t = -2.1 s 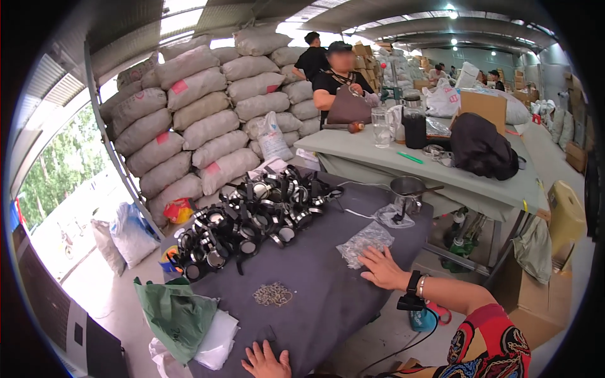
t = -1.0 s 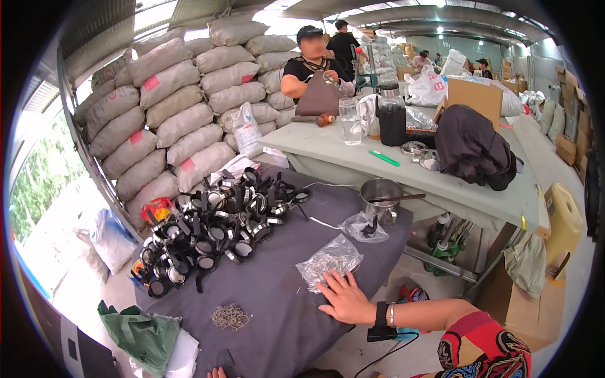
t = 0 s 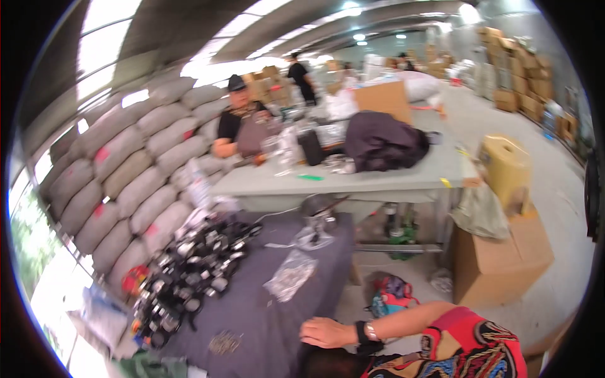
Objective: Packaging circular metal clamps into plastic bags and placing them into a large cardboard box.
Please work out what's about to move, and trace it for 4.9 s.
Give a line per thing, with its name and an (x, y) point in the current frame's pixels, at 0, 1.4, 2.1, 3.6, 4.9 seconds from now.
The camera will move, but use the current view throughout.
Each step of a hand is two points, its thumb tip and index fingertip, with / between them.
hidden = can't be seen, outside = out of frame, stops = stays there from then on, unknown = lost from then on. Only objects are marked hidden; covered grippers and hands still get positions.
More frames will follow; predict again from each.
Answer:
green woven bag: (151, 366) (151, 366) (151, 366) outside outside
round metal clamp with black handle: hidden hidden hidden (144, 320) (138, 301)
right hand: (304, 343)/(303, 336) outside/(312, 375) (211, 369)/(210, 365) (151, 334)/(150, 324) (141, 304)/(141, 300)

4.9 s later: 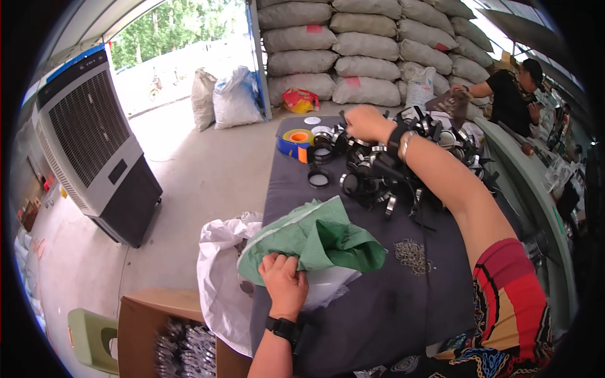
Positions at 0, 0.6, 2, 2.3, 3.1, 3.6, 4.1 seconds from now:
green woven bag: (312, 243) (307, 243) (305, 252) (306, 251) (303, 244) (297, 240) (307, 251)
round metal clamp with black handle: (319, 180) (319, 180) (319, 180) (319, 180) (307, 183) (440, 183) (468, 309)
left hand: (294, 273)/(293, 268) (289, 273)/(286, 272) (296, 287)/(296, 275) (292, 286)/(292, 275) (289, 277)/(289, 271) (286, 269)/(282, 269) outside
right hand: (345, 133)/(348, 130) (366, 78)/(368, 72) (320, 151)/(319, 152) (326, 162)/(325, 162) (314, 190)/(314, 189) (413, 181)/(425, 181) (444, 314)/(452, 307)

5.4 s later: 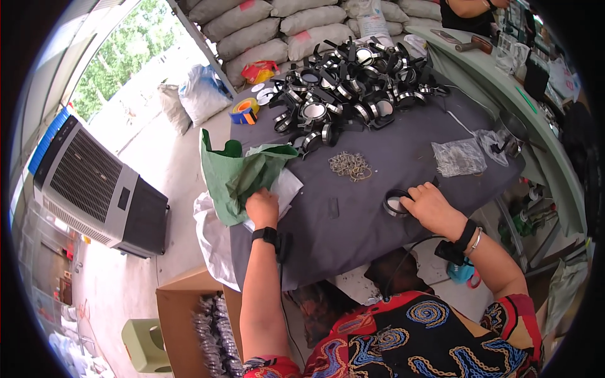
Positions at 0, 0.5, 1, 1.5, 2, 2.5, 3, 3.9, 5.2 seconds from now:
round metal clamp with black handle: (397, 203) (398, 196) (368, 202) (355, 224) (374, 203) (438, 145) (446, 143) stops
round metal clamp with black handle: (313, 112) (313, 112) (313, 112) (313, 112) (313, 112) (313, 112) (315, 109) (343, 155) (378, 203)
small clear plastic bag: hidden hidden (299, 195) (339, 215) (362, 213) (435, 143) (443, 140) stops
left hand: (270, 194)/(268, 196) (274, 193)/(271, 197) (308, 205)/(304, 207) (327, 205)/(330, 213) (391, 254)/(390, 256) (293, 203)/(284, 206) (294, 203)/(287, 204) (281, 202)/(277, 198) (270, 195)/(269, 198)
right hand: (415, 210)/(410, 204) (407, 215)/(406, 203) (376, 229)/(363, 210) (364, 244)/(363, 236) (384, 219)/(375, 202) (441, 147)/(443, 146) (324, 107)/(338, 115) (349, 162)/(354, 154) (395, 211)/(395, 206)

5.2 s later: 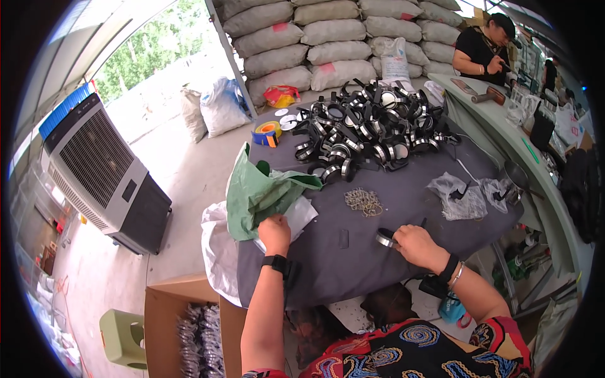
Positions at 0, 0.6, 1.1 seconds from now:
round metal clamp with black handle: (386, 238) (372, 230) (416, 224)
small clear plastic bag: hidden (359, 259) (384, 264)
left hand: (283, 218)/(282, 221) (362, 239)/(358, 236) (375, 231)/(379, 228)
right hand: (399, 247)/(400, 243) (370, 254)/(362, 235) (408, 244)/(400, 232)

